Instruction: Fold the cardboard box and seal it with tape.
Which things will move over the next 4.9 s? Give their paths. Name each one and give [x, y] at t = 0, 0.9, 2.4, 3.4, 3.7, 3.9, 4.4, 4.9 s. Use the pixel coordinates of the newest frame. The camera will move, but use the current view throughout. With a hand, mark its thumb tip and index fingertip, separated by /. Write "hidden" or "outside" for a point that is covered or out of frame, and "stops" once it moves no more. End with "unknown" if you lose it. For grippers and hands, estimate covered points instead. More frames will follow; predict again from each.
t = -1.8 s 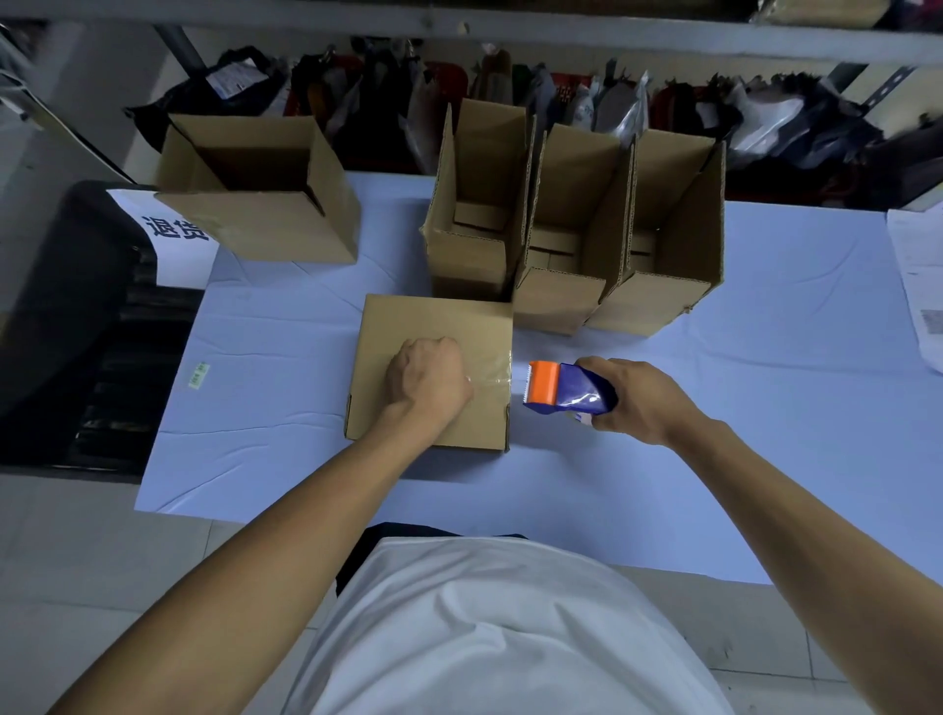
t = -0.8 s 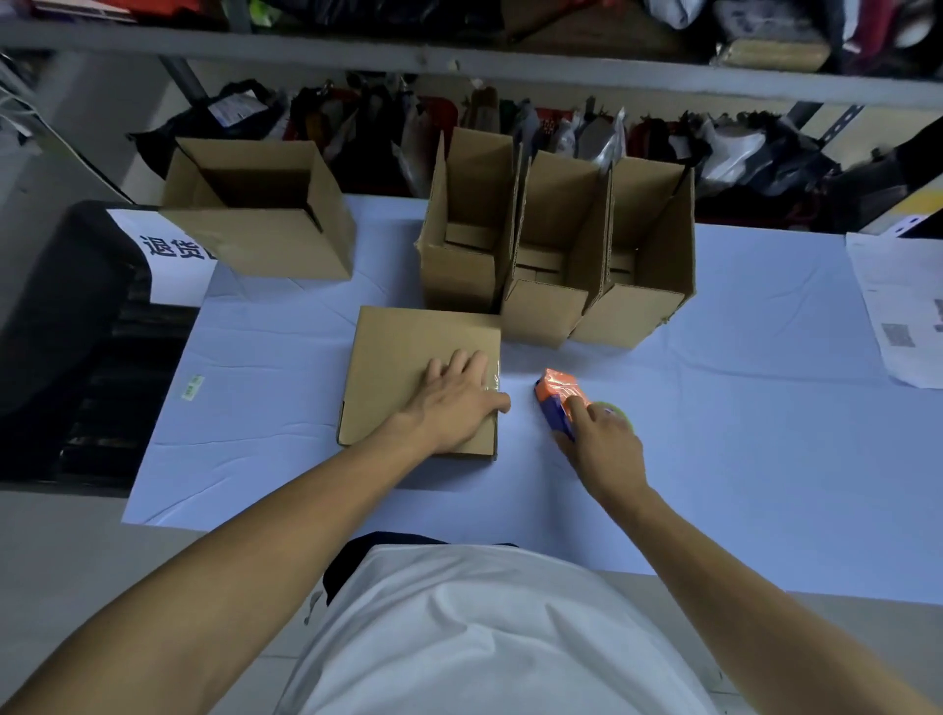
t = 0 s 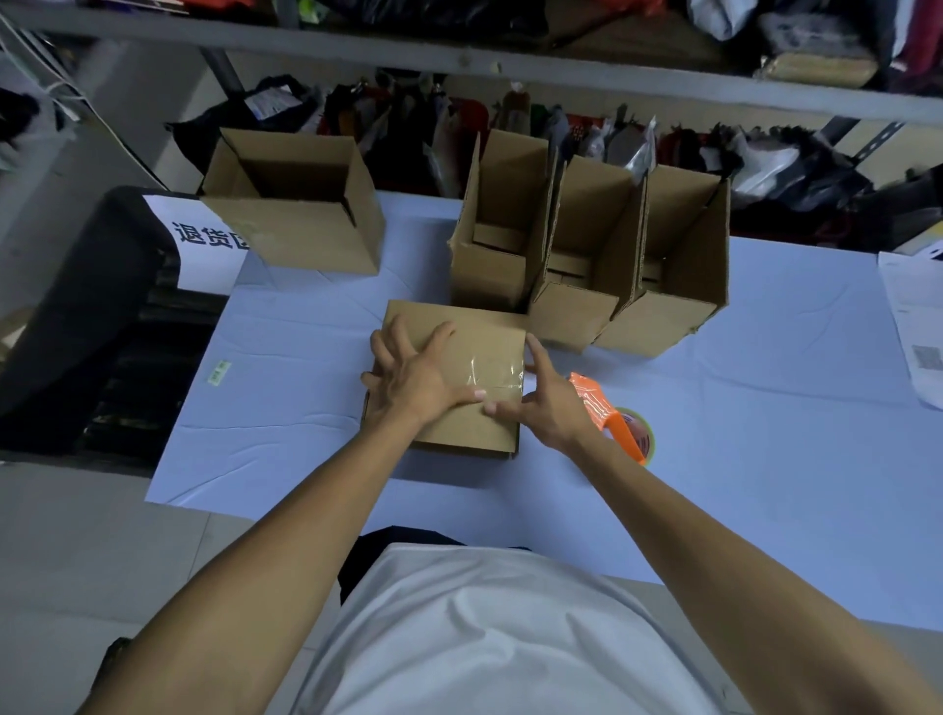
brown cardboard box: [448, 379] [446, 375] [459, 452] [471, 460] [456, 468] [449, 470] [444, 423] [448, 401]
left hand: [483, 390]/[448, 326] [474, 362]/[494, 333] [499, 391]/[499, 380] [501, 389]/[484, 370] [472, 420]/[435, 358] [508, 476]/[484, 387] [457, 375]/[445, 317] [477, 353]/[443, 355]
right hand: [483, 403]/[524, 337] [501, 379]/[514, 381] [518, 386]/[512, 407] [518, 387]/[527, 413] [506, 400]/[510, 425] [505, 402]/[503, 418] [521, 367]/[520, 351] [474, 375]/[481, 330]

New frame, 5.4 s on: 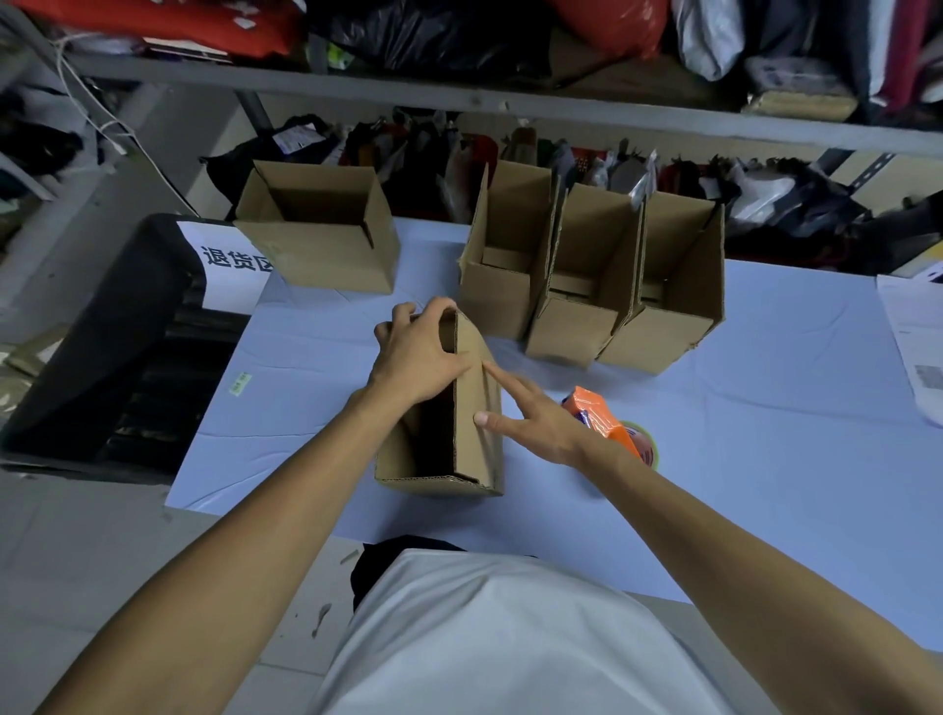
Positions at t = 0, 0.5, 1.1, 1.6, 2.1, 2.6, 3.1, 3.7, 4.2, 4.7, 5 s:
brown cardboard box: [439, 405] [413, 412] [443, 412] [461, 414] stops
orange and blue tape dispenser: [610, 431] [610, 431] [610, 431] [594, 428] [602, 426] [580, 414] [572, 390] [608, 385] [609, 384] [603, 434] [607, 409]
left hand: [462, 356]/[455, 312] [415, 335]/[402, 324] [419, 425]/[405, 356] [493, 450]/[484, 373] [521, 437]/[524, 385] [527, 395]/[535, 392] [492, 371]/[502, 382] [489, 374]/[496, 380] [497, 375]/[498, 382] [522, 384]/[545, 376] [525, 413]/[542, 417]
right hand: [473, 413]/[484, 359] [451, 501]/[468, 390] [510, 399]/[511, 371] [582, 441]/[589, 412] [616, 417]/[619, 384] [569, 445]/[580, 385] [574, 424]/[570, 364] [614, 416]/[604, 363] [618, 414]/[605, 361] [595, 441]/[582, 418] [606, 424]/[595, 395]

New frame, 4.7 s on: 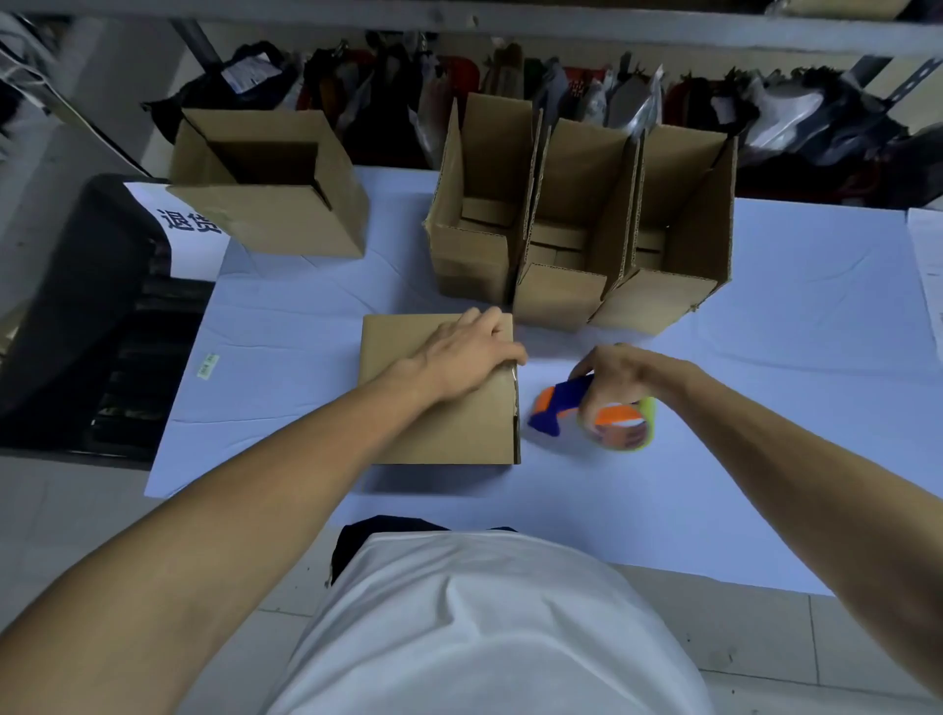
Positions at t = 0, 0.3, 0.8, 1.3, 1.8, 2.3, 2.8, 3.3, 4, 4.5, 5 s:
orange and blue tape dispenser: [592, 410] [595, 386] [581, 400] [565, 395] [616, 387] [618, 393] [586, 440] [613, 407] [562, 425] [592, 419] [565, 421]
left hand: [502, 362]/[527, 351] [506, 393]/[525, 398] [513, 374]/[521, 387] [499, 379]/[505, 383] [455, 373]/[449, 379] [471, 380]/[453, 383] [505, 402]/[530, 387] [497, 395]/[519, 368] [474, 389]/[475, 398] [455, 387]/[449, 403] [491, 383]/[503, 371]
right hand: [583, 419]/[571, 392] [595, 402]/[583, 369] [583, 429]/[577, 365] [572, 423]/[564, 360] [618, 418]/[609, 356] [630, 426]/[614, 368] [576, 434]/[569, 412] [613, 410]/[605, 374] [570, 440]/[563, 374] [601, 443]/[589, 386] [585, 446]/[569, 394]

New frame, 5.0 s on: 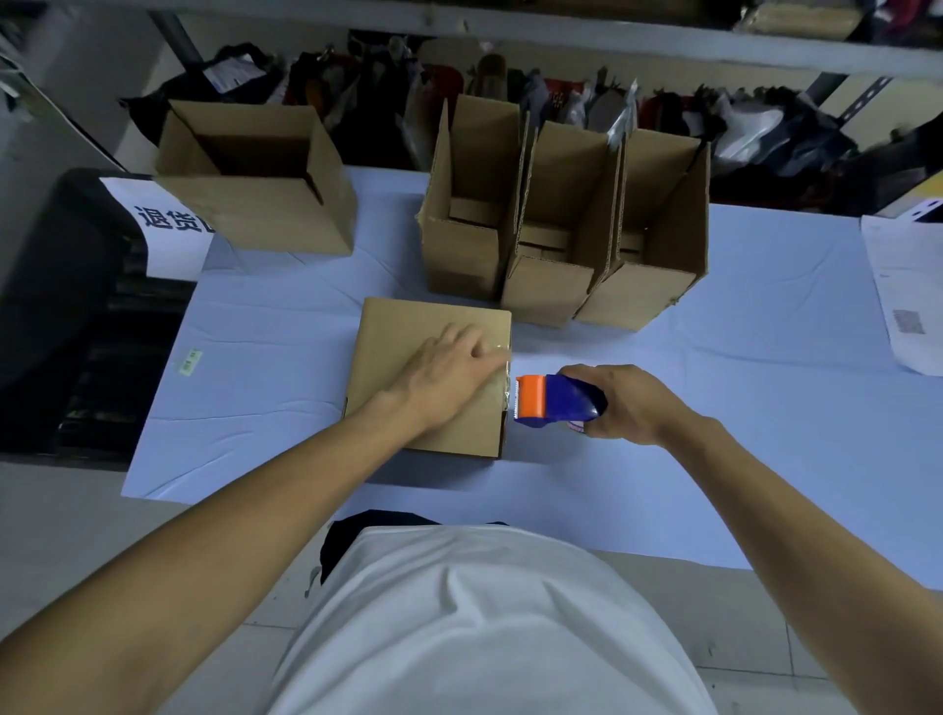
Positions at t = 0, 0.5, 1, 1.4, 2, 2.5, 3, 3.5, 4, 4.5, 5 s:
brown cardboard box: [429, 377] [424, 370] [423, 374] [411, 384] [458, 493] [464, 491] [480, 485] [472, 485] [473, 482] [475, 479] [466, 482]
orange and blue tape dispenser: [560, 400] [584, 377] [595, 389] stops
left hand: [483, 372]/[495, 361] [487, 416]/[503, 411] [487, 445]/[414, 367] [389, 424]/[395, 388] [440, 432]/[447, 428] [452, 426]/[461, 430] [472, 417]/[473, 424] [464, 418]/[468, 425] [476, 423]/[488, 422] [458, 412]/[452, 426] [458, 424]/[460, 419]
right hand: [574, 433]/[558, 384] [585, 411]/[592, 377] [501, 359]/[509, 319] [481, 365]/[476, 325] [457, 432]/[452, 440] [470, 437]/[469, 439] [504, 423]/[507, 439] [496, 434]/[494, 432] [495, 426]/[489, 430] stops

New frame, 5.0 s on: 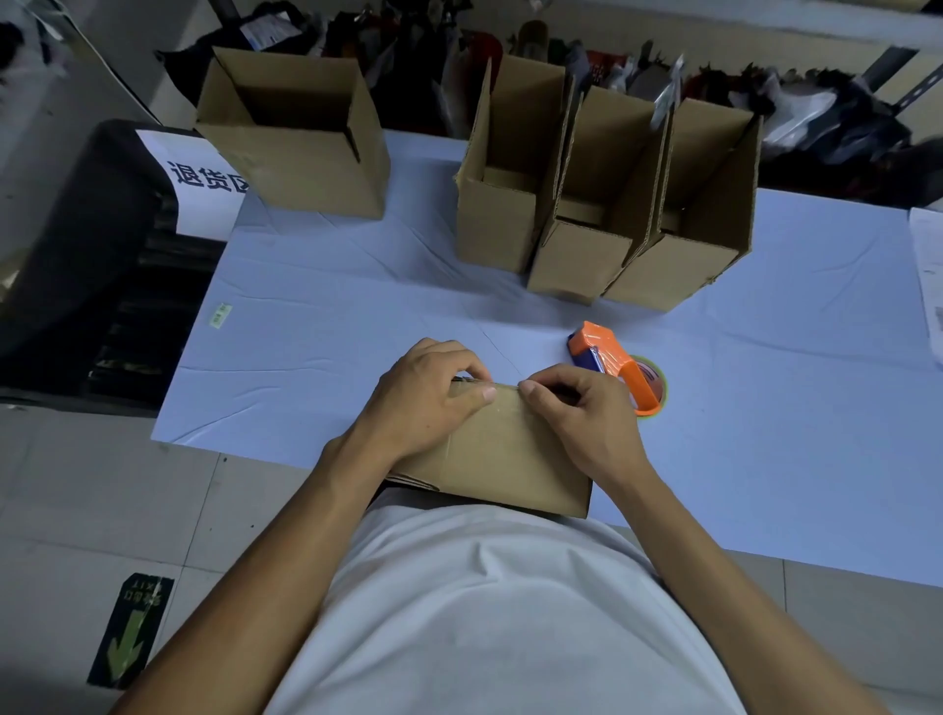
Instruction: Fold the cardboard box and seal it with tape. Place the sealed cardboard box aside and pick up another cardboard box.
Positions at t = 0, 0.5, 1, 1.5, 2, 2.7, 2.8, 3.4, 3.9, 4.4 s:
brown cardboard box: [494, 442] [490, 453] [491, 460] [494, 459] [500, 415] [445, 354] [425, 352] [300, 261] [297, 215] [284, 215]
left hand: [489, 384]/[490, 381] [492, 395]/[496, 407] [486, 411]/[496, 405] [489, 432]/[503, 398] [459, 365]/[435, 303] [400, 341]/[334, 258] [381, 324]/[326, 240] [221, 220]/[188, 180] [240, 201]/[220, 195] [421, 183]/[415, 126]
right hand: [528, 385]/[522, 393] [503, 400]/[492, 390] [503, 409]/[491, 406] [502, 424]/[493, 404] [492, 438]/[501, 353] [491, 334]/[515, 268] [471, 333]/[509, 250] [323, 235]/[339, 158] [307, 203]/[337, 167] [467, 198]/[484, 152]

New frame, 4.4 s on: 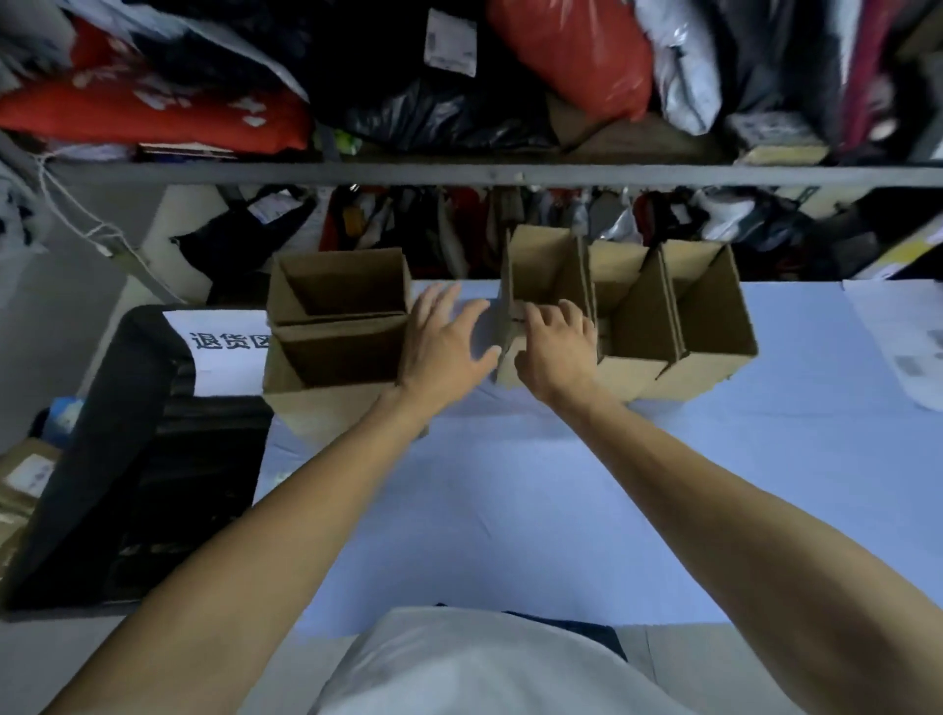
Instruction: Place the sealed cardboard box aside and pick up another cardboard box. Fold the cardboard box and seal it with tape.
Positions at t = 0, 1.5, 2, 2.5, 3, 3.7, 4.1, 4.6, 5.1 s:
brown cardboard box: [542, 302] [554, 478] [532, 480] [535, 475] [537, 483] [558, 489] stops
left hand: [492, 349]/[477, 303] [512, 421]/[503, 446] [528, 491]/[493, 424] [532, 503]/[491, 433] [561, 507]/[501, 432] [588, 494]/[591, 446] [590, 499]/[619, 454] [633, 442]/[645, 457] [629, 450]/[632, 459]
right hand: [525, 351]/[530, 310] [610, 498]/[611, 429] [583, 497]/[585, 416] [588, 564]/[571, 453] [613, 480]/[605, 444] [665, 513]/[663, 468] [696, 477]/[682, 437] [698, 495]/[701, 447] [682, 508]/[685, 451]

